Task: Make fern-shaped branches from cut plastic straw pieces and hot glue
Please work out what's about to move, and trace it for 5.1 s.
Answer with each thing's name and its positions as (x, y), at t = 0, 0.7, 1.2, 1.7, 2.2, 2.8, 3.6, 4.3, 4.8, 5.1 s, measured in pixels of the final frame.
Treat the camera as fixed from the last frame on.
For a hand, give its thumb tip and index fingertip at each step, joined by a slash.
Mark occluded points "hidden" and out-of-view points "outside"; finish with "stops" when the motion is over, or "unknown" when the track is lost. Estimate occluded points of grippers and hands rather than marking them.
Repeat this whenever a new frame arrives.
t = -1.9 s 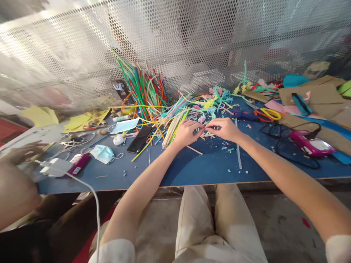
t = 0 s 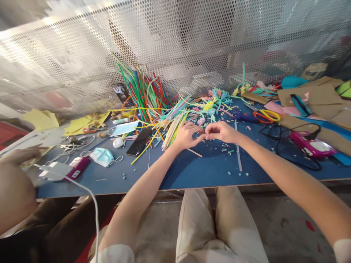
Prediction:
pale pink straw fern branch: (208, 138) (208, 137) (208, 138) (208, 138) (208, 138) (208, 137) (208, 137) (207, 137) (207, 131) (207, 129)
left hand: (207, 135)/(203, 135) (206, 132)/(202, 132) (205, 132)/(202, 133) (206, 133)/(202, 135) (208, 139)/(204, 138) (202, 130)/(203, 130) (180, 114)/(173, 105) (144, 105)/(138, 102) (199, 131)/(198, 127) (199, 131)/(200, 131)
right hand: (205, 139)/(208, 137) (209, 133)/(212, 133) (205, 136)/(208, 133) (204, 136)/(208, 135) (207, 142)/(210, 141) (208, 130)/(209, 133) (213, 125)/(215, 128) (213, 138)/(214, 136) (214, 129)/(215, 131) (213, 128)/(215, 130)

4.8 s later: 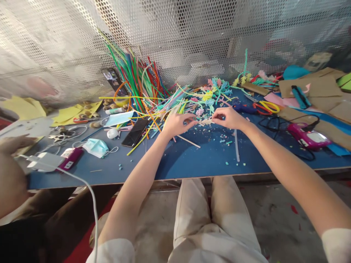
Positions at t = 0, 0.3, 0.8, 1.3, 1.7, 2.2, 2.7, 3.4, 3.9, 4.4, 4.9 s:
pale pink straw fern branch: (205, 122) (205, 120) (205, 120) (205, 120) (207, 118) (226, 102) (241, 90) (219, 102) (207, 109) (205, 111) (205, 113)
left hand: (196, 122)/(196, 118) (197, 122)/(197, 122) (196, 122)/(197, 123) (194, 123)/(196, 123) (191, 122)/(193, 122) (184, 117)/(185, 117) (180, 115)/(182, 116) (189, 117)/(189, 118) (192, 113)/(192, 109) (192, 114)/(194, 112) (194, 118)/(196, 117)
right hand: (212, 121)/(213, 123) (211, 119)/(213, 121) (211, 119)/(213, 121) (211, 119)/(213, 121) (214, 117)/(216, 119) (232, 101)/(232, 103) (248, 91)/(248, 93) (224, 102)/(226, 104) (213, 108)/(215, 111) (214, 110)/(215, 114) (213, 112)/(213, 114)

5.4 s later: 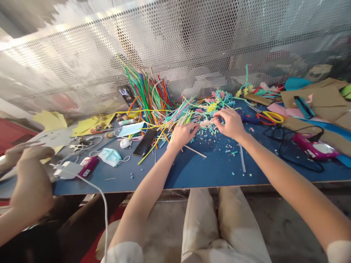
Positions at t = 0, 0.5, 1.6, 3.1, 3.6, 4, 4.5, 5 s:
pale pink straw fern branch: (207, 123) (208, 126) (207, 130) (209, 135) (216, 144) stops
red and yellow scissors: (269, 118) (269, 118) (269, 118) (269, 118) (267, 113) (266, 110) (235, 114) (214, 131)
pale pink plastic straw: (195, 151) (195, 151) (195, 151) (196, 136) (195, 125) (192, 119) (188, 114) (192, 115)
left hand: (198, 126)/(199, 125) (199, 128)/(200, 128) (199, 133)/(201, 134) (191, 134)/(192, 135) (189, 127)/(194, 126) (190, 122)/(192, 121) (189, 116)/(191, 119) (191, 118)/(193, 117)
right hand: (213, 119)/(213, 119) (209, 130)/(207, 120) (210, 131)/(209, 131) (249, 105)/(249, 109) unknown

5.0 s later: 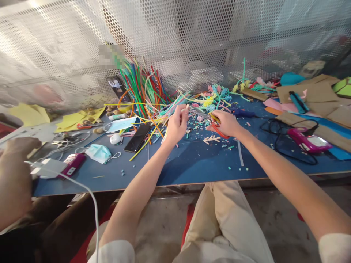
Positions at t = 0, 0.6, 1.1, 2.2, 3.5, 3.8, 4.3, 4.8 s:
pale pink plastic straw: (187, 107) (186, 111) (189, 113) (190, 111) (187, 112) (189, 111) (189, 112) (190, 115)
left hand: (187, 111)/(188, 111) (190, 115)/(188, 111) (191, 118)/(194, 112) (191, 116)/(192, 111) (189, 115)/(187, 112) (188, 112)/(189, 117) (188, 112)/(188, 119) (189, 117)/(191, 119)
right hand: (203, 127)/(217, 122) (203, 129)/(219, 125) (205, 127)/(219, 124) (209, 127)/(219, 126) (210, 124)/(221, 125) (207, 126)/(217, 126) (208, 127)/(217, 126) (209, 124)/(217, 125)

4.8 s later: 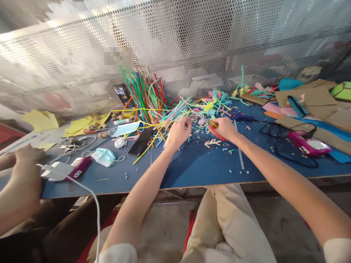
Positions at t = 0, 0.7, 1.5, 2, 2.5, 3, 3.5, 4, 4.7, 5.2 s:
red and yellow scissors: (211, 125) (235, 113) (260, 109) (259, 114) (256, 119) stops
dark blue hot glue gun: (242, 118) (242, 118) (242, 118) (242, 118) (242, 118) (238, 119) (239, 103) (224, 116) (218, 118) (223, 112)
pale pink plastic straw: (191, 119) (179, 119) (188, 115) (189, 114) (191, 116) (191, 119) (191, 118) (196, 119) (203, 123) hidden
left hand: (191, 121)/(192, 123) (177, 123)/(181, 122) (187, 118)/(188, 118) (186, 118)/(189, 117) (192, 118)/(192, 117) (191, 119)/(192, 123) (191, 117)/(192, 121) (196, 120)/(196, 123) (206, 127)/(205, 127) (188, 125)/(187, 126)
right hand: (209, 128)/(217, 129) (224, 113)/(231, 116) (245, 110)/(256, 111) (257, 114)/(264, 112) unknown

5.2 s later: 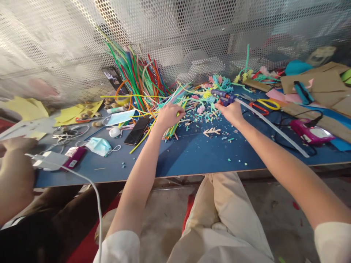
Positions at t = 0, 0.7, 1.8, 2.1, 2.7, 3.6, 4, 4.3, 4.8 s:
dark blue hot glue gun: (224, 97) (223, 99) (219, 101) (221, 100) (217, 104) (215, 106) (215, 106) (214, 106) (229, 102)
left hand: (185, 113)/(185, 115) (187, 124)/(187, 124) (196, 112)/(196, 112) (189, 113)/(187, 111) (187, 114)/(190, 112) (203, 114)/(202, 114) (199, 114)/(200, 115) (202, 115)/(201, 115) (195, 110)/(195, 110)
right hand: (213, 104)/(218, 105) (215, 103)/(219, 107) (206, 106)/(212, 107) (209, 103)/(214, 106) (204, 108)/(211, 109) (203, 110)/(210, 111) (203, 109)/(210, 111) (202, 111)/(210, 112) (219, 102)/(219, 112)

